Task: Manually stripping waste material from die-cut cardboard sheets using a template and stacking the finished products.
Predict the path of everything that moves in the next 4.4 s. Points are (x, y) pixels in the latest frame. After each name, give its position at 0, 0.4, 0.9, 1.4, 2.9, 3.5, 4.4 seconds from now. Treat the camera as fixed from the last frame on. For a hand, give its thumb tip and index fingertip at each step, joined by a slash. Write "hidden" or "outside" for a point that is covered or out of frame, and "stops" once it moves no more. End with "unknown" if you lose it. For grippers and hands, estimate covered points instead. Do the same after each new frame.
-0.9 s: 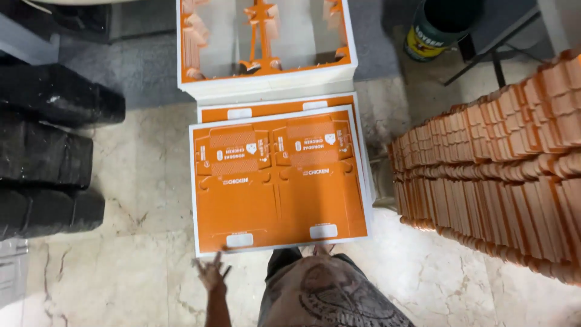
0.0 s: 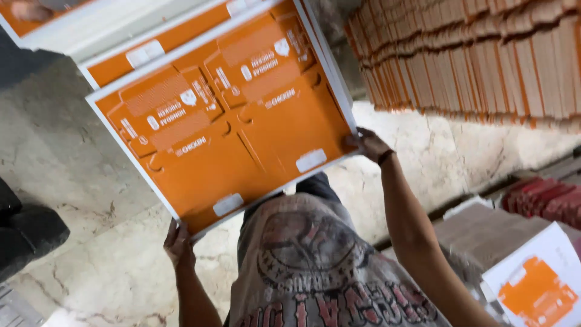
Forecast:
orange die-cut cardboard sheets with white border: (225, 118) (225, 121) (223, 115) (232, 105) (235, 116) (242, 116) (244, 119)
orange cardboard box blanks: (277, 93) (277, 97) (277, 92) (279, 85) (281, 101) (286, 101) (289, 105)
left hand: (182, 223)/(172, 219) (177, 222)/(167, 218) (281, 152)/(262, 136) (331, 134)/(306, 100) (283, 167)/(300, 161) (280, 170)/(297, 142) (292, 163)/(295, 140)
right hand: (346, 137)/(350, 130) (342, 145)/(352, 132) (345, 144)/(352, 140) (343, 150)/(351, 153) (290, 170)/(290, 184) (270, 188)/(270, 196) (327, 165)/(323, 166)

